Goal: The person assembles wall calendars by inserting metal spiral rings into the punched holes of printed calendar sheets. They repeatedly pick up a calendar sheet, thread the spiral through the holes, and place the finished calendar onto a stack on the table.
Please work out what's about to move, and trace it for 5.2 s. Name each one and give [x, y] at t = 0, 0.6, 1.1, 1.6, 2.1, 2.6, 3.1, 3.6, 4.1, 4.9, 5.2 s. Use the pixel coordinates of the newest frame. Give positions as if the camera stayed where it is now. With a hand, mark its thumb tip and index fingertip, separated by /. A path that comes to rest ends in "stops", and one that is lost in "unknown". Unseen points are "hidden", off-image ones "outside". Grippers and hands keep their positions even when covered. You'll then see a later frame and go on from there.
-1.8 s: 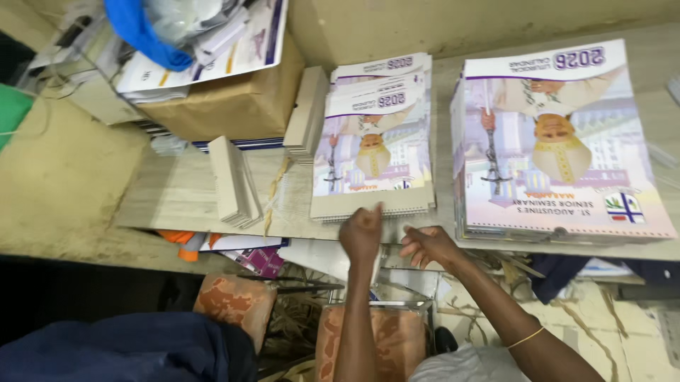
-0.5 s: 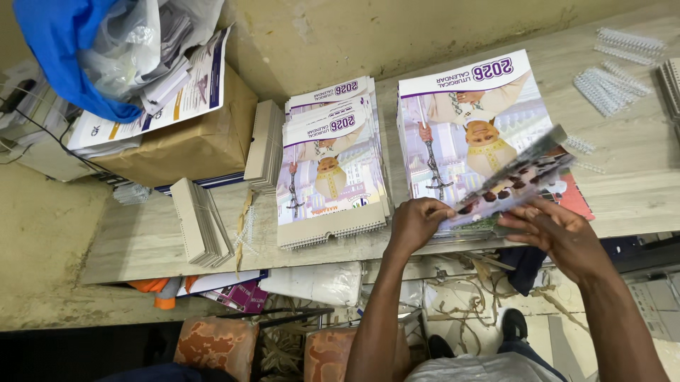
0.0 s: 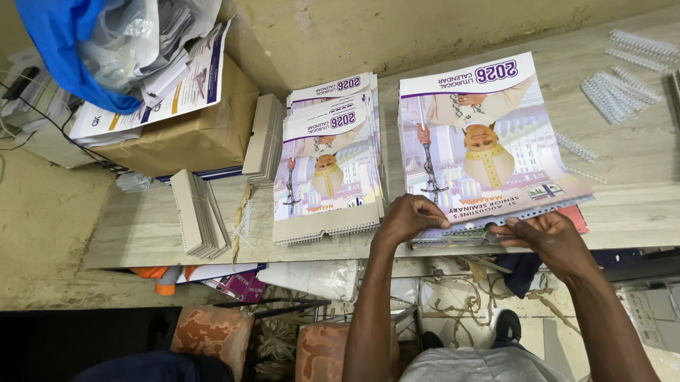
2026 liturgical calendar: [480, 143] [472, 130] [474, 129] [473, 132] [472, 127] [480, 141] [505, 53] [492, 109] [488, 178] stops
punched cardboard strip: hidden hidden hidden hidden hidden hidden hidden hidden outside [572, 198] [526, 221]
left hand: [452, 231]/[447, 227] [443, 204]/[438, 218] [445, 208]/[436, 226] [455, 215]/[450, 222] [449, 213]/[445, 220] [468, 236]/[457, 218] [416, 143]/[418, 134] [411, 198]/[402, 221] [431, 269]/[434, 280] [429, 275]/[431, 293] [435, 276]/[438, 285]
right hand: [510, 227]/[539, 241] [522, 242]/[513, 226] [512, 217]/[502, 203] [519, 244]/[506, 224] [493, 211]/[490, 211] [539, 153]/[528, 145] [587, 119]/[580, 106] [577, 175]/[570, 167] [597, 194]/[580, 189] unknown

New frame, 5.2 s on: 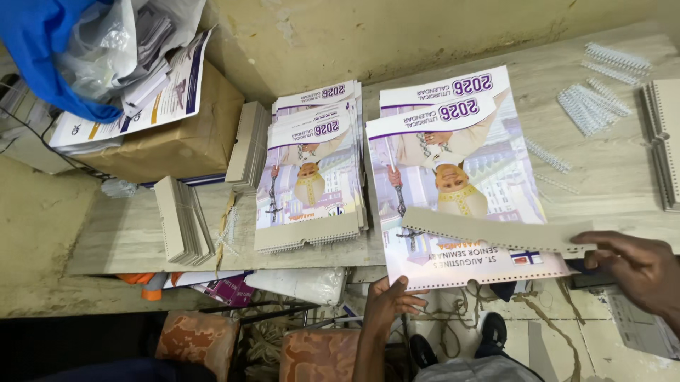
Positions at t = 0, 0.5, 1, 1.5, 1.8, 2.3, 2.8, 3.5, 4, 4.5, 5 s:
2026 liturgical calendar: [455, 188] [448, 186] [448, 184] [451, 180] [450, 180] [449, 184] [449, 184] [455, 180] [451, 180] [452, 174] [453, 173]
punched cardboard strip: [494, 230] [490, 255] [477, 262] [475, 257] [463, 265] [470, 271] [471, 272] [468, 267] [480, 267] [478, 264] [482, 259]
white wire spiral: [547, 156] [547, 156] [547, 156] [541, 151] [530, 212] [531, 207] [616, 141] [504, 227] [429, 284] [442, 280] [444, 278]
left hand: [408, 284]/[412, 292] [383, 280]/[393, 286] [390, 283]/[398, 281] [392, 281]/[401, 282] [393, 280]/[398, 288] [394, 282]/[402, 284] [393, 282]/[399, 283] [397, 281]/[403, 286] [400, 280]/[405, 284] [413, 280]/[409, 275] [415, 280]/[412, 276]
right hand: [602, 257]/[581, 246] [593, 263]/[580, 256] [588, 266]/[575, 258] [555, 162]/[555, 168] [476, 250]/[459, 234] [531, 186]/[532, 181] [626, 145]/[625, 131] [506, 259]/[495, 246] [434, 298]/[418, 290] [430, 306]/[438, 322] [436, 291]/[453, 301]

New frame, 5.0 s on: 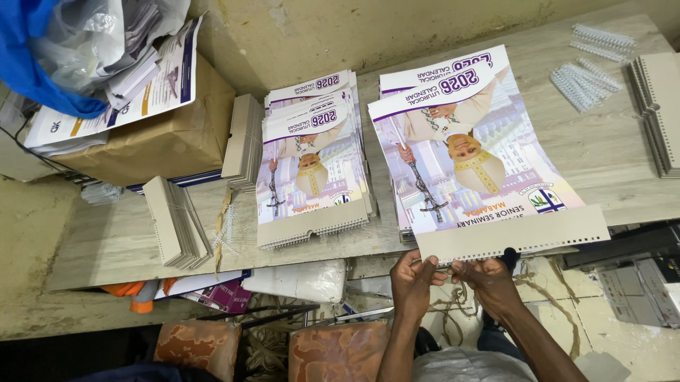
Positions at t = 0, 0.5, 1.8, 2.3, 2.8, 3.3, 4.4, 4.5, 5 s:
2026 liturgical calendar: [467, 153] [464, 156] [456, 159] [456, 156] [455, 155] [460, 149] [466, 139] stops
punched cardboard strip: [510, 233] [508, 229] [496, 227] [500, 229] [499, 223] [498, 221] [488, 228] stops
white wire spiral: [467, 258] [468, 255] [460, 256] [460, 255] [458, 250] [458, 250] [446, 254] [446, 252] [442, 249]
white wire spiral: hidden hidden hidden hidden hidden hidden [544, 162] [544, 171] [549, 232]
left hand: [437, 263]/[432, 260] [438, 264]/[435, 265] [436, 264]/[438, 272] [448, 272]/[442, 264] [437, 262]/[436, 253] [453, 255]/[447, 262] [439, 252]/[437, 268] [439, 251]/[439, 266] [481, 233]/[489, 248]
right hand: [457, 273]/[475, 282] [459, 273]/[461, 269] [479, 255]/[474, 259] [453, 263]/[467, 276] [474, 249]/[480, 258] [476, 248]/[485, 282] [531, 159]/[544, 154] [541, 170]/[555, 183] [521, 243]/[518, 247]

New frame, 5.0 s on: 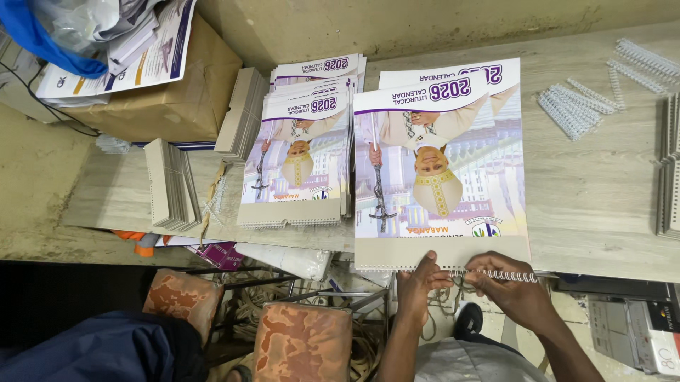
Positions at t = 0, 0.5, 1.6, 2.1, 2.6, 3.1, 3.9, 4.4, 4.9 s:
2026 liturgical calendar: [433, 170] [434, 171] [432, 171] [433, 173] [319, 164] [293, 161] stops
2026 liturgical calendar: [452, 73] [452, 73] [452, 73] [452, 73] [452, 73] [452, 73] [453, 148] [450, 149] [448, 140]
punched cardboard strip: [442, 253] [442, 252] [436, 252] [438, 253] [311, 235] [288, 217] stops
white wire spiral: [393, 268] [396, 267] [391, 265] [392, 268] [278, 244] [262, 229] stops
white wire spiral: [499, 275] [480, 277] [476, 270] [479, 273] [341, 257] [310, 229] stops
left hand: [434, 260]/[444, 273] [436, 262]/[446, 275] [441, 276]/[442, 280] [452, 274]/[456, 279] [266, 241]/[270, 254] [292, 231]/[288, 245] [398, 224]/[397, 230] [401, 232]/[396, 233] [386, 236]/[406, 232]
right hand: [471, 278]/[471, 279] [456, 276]/[457, 282] [501, 271]/[500, 274] [490, 269]/[477, 287] [350, 254]/[343, 279] [316, 239]/[321, 252] [406, 294]/[398, 297] [438, 256]/[439, 248] [421, 237]/[424, 238]

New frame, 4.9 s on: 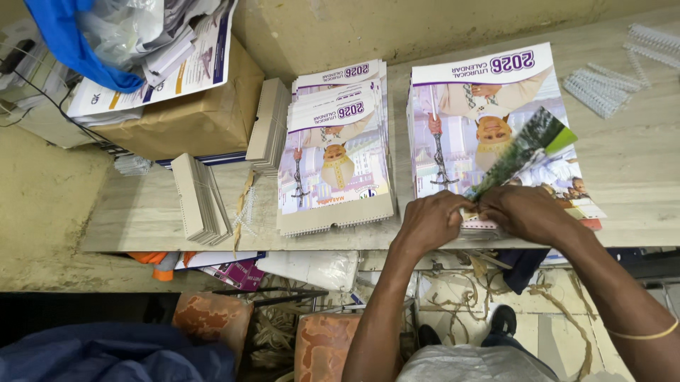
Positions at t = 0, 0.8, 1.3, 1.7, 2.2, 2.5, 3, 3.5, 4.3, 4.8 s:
2026 liturgical calendar: [491, 129] [493, 137] [503, 140] [510, 176] [505, 207] [529, 54] [525, 106] [518, 103] [516, 56] [534, 107]
left hand: [453, 222]/[471, 216] [483, 241]/[468, 245] [430, 238]/[445, 237] [421, 264]/[422, 264] [452, 210]/[427, 207] [449, 111]/[451, 120] [462, 139]/[422, 119] [451, 182]/[450, 185] [442, 127]/[444, 133] [458, 163]/[453, 163]
right hand: [485, 221]/[486, 223] [560, 184]/[533, 200] [588, 213]/[574, 200] [607, 260]/[589, 234] [582, 204]/[573, 217] [658, 79]/[649, 87] [627, 123]/[642, 107] [598, 166]/[587, 162] [603, 138]/[595, 146] [596, 156]/[594, 174]

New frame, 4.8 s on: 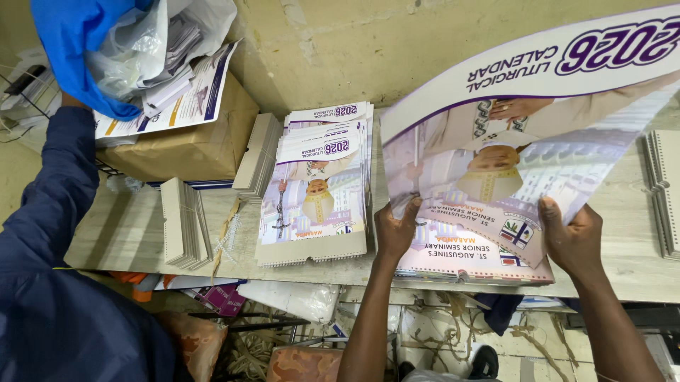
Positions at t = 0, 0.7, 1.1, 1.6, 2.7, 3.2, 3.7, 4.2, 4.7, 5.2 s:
2026 liturgical calendar: [496, 157] [458, 181] [448, 212] [453, 211] [449, 205] [448, 207] [447, 214] [450, 208] stops
punched cardboard strip: [670, 184] [670, 184] outside [605, 165] [469, 283] [468, 283] [474, 290] [480, 283] [484, 282] [478, 284]
bunch of white wire spirals: [564, 144] [564, 144] [564, 144] [564, 144] [564, 144] [556, 139] [539, 161] [543, 165] stops
white wire spiral: hidden hidden hidden hidden hidden hidden hidden [560, 138] [597, 164] [424, 313]
left hand: [421, 207]/[419, 205] [403, 293]/[405, 304] [394, 298]/[398, 305] [399, 298]/[401, 306] [387, 300]/[393, 296] [384, 301]/[387, 302] [383, 310]/[381, 310] [389, 303]/[388, 303] [398, 303]/[398, 300] [402, 303]/[407, 299]
right hand: [548, 208]/[548, 224] [526, 218]/[519, 225] [652, 268]/[653, 215] [651, 271]/[626, 245] [572, 294]/[557, 281] [554, 138]/[594, 121] [557, 156]/[565, 131] [581, 140]/[585, 133] [594, 195]/[577, 201] [439, 335]/[431, 328]

